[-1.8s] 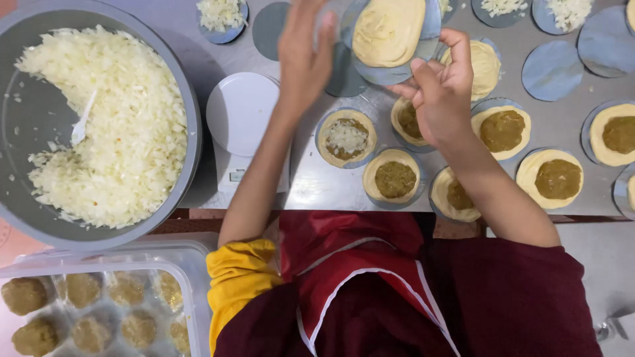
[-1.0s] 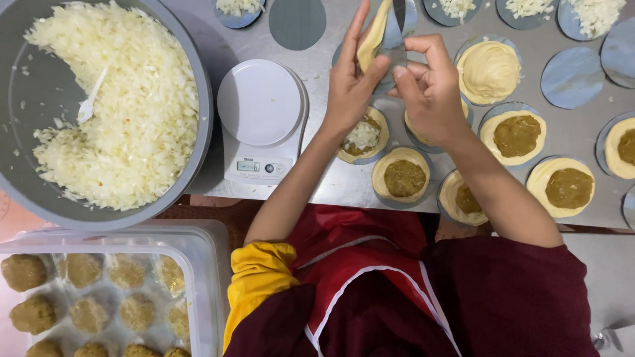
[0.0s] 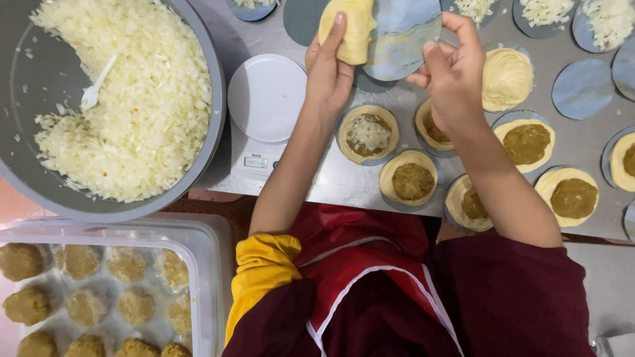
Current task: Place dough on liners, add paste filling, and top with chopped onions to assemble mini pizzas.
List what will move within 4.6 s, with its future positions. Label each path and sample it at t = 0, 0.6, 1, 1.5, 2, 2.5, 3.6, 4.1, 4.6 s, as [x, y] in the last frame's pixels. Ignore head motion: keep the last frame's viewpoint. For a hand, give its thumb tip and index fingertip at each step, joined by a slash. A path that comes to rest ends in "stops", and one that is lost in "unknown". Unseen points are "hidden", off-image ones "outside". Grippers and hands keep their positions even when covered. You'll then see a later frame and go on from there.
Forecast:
plain round dough sheet: [347, 28] [310, 71] [366, 123] [364, 148] [370, 134] [373, 139] [386, 145] [500, 101] outside
blue marbled round liner: [399, 36] [350, 13] [354, 44] stops
filled dough base on blue liner: [368, 135] [368, 135] [368, 135] [368, 135] [368, 135] [368, 135] [382, 145] [450, 101] outside
left hand: [336, 20]/[345, 9] [349, 70]/[348, 39] [382, 117]/[384, 80] [360, 137]/[356, 123] [358, 125]/[353, 113] [368, 175]/[348, 128] [360, 175]/[329, 131] [364, 178]/[327, 122] [352, 160]/[336, 126]
right hand: [428, 43]/[431, 19] [390, 18]/[396, 6] [392, 104]/[394, 90] [379, 128]/[379, 121] [380, 120]/[387, 113] [389, 109]/[382, 101] [384, 118]/[370, 113] [438, 80]/[429, 65] outside

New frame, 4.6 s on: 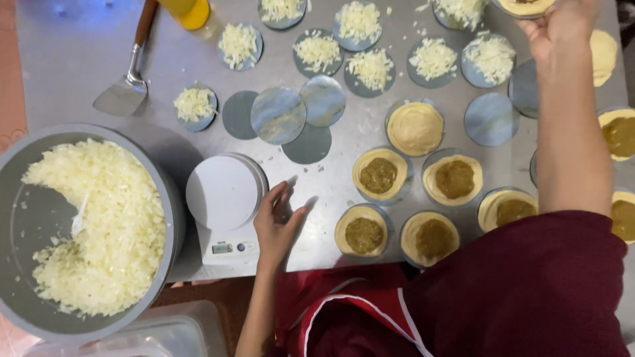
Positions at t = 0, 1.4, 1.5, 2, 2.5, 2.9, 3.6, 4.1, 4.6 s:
plain round dough sheet: [526, 4] outside stops
filled dough base on blue liner: [526, 9] outside stops
left hand: [305, 209]/[283, 185] [300, 213]/[289, 199] [299, 214]/[289, 199] [297, 211]/[288, 200] [297, 212]/[289, 200] [295, 212]/[287, 201] stops
right hand: outside [451, 7]/[452, 6] [456, 4]/[455, 2] [430, 2]/outside [433, 23]/[436, 15] [412, 30]/[414, 17] [405, 47]/[407, 23] [410, 45]/[397, 33] [408, 51]/[392, 41]

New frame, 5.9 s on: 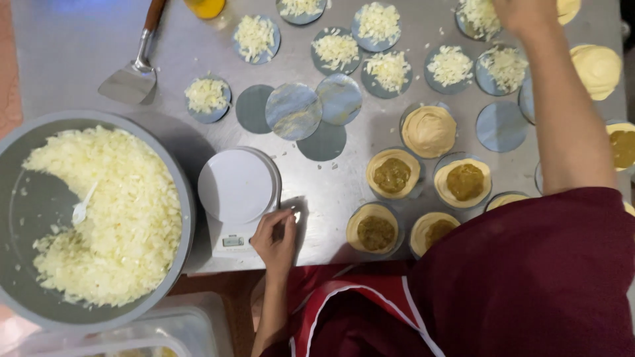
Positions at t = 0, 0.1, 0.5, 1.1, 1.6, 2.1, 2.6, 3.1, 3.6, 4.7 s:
left hand: [291, 216]/[288, 209] [290, 214]/[288, 207] [293, 215]/[293, 209] [293, 214]/[293, 205] [300, 217]/[300, 207] [301, 218]/[301, 208] [299, 218]/[301, 208] [299, 216]/[301, 206] [302, 214]/[304, 204] [350, 177]/[352, 173]

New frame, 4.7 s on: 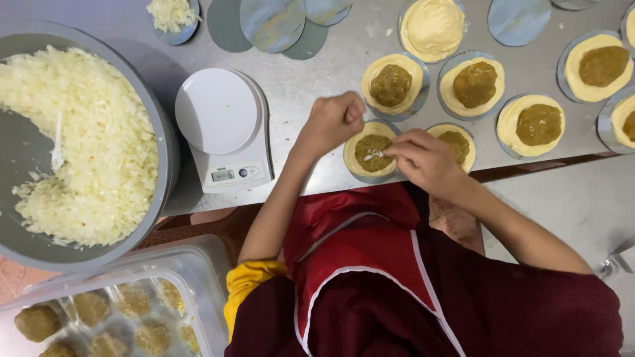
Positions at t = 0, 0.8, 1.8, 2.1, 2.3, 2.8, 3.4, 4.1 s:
gray-green round liner: outside outside outside outside [420, 61] [350, 170] [355, 177] [335, 173]
portion of chopped onion: outside outside outside outside [420, 59] [353, 171] hidden hidden
left hand: [357, 121]/[359, 116] outside outside outside [382, 39]/[396, 35] [330, 154]/[340, 149] [327, 167]/[339, 157] [308, 167]/[318, 159]
right hand: [398, 156]/[390, 150] outside outside [560, 13]/[550, 5] [518, 65]/[510, 55] [341, 198]/[338, 153] [338, 180]/[331, 167] [339, 181]/[338, 177]

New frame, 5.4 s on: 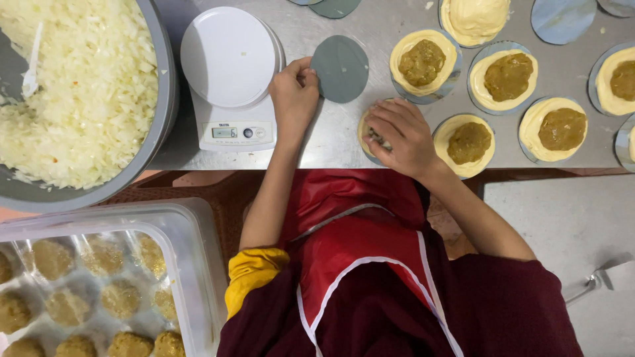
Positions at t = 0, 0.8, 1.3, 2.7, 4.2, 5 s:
gray-green round liner: [339, 68] [338, 68] [349, 57] stops
portion of chopped onion: [378, 138] [384, 128] [391, 131] stops
gray-green round liner: hidden hidden hidden outside [358, 15] [358, 21]
portion of chopped onion: hidden hidden hidden outside [364, 6] [363, 12]
left hand: [311, 71]/[315, 59] [309, 69]/[308, 55] [318, 62]/[312, 42] outside [332, 34]/[333, 24] [331, 39]/[334, 29]
right hand: [367, 137]/[370, 123] [376, 141]/[386, 139] [403, 137]/[389, 131] outside outside [442, 19]/[436, 14]

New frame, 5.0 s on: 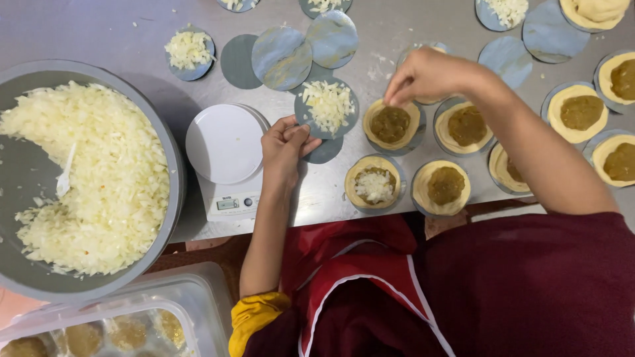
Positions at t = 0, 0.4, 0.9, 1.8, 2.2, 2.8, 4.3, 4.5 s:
gray-green round liner: [326, 108] [347, 111] [364, 113] [372, 115] [352, 120] [325, 115] [315, 102] [323, 100]
portion of chopped onion: [327, 105] [351, 110] [369, 111] hidden hidden hidden [383, 120] [383, 120]
left hand: [305, 128]/[306, 119] [326, 126]/[327, 118] [340, 123]/[343, 116] [352, 123]/[356, 115] [333, 130]/[337, 124] [305, 127]/[307, 122] [297, 119]/[296, 110] [302, 112]/[302, 102]
right hand: [392, 100]/[387, 97] [404, 129]/[391, 116] [392, 124]/[391, 103] [366, 124]/[366, 115] [367, 125]/[368, 119] [372, 126]/[367, 125] [392, 112]/[382, 89] [394, 110]/[384, 86]

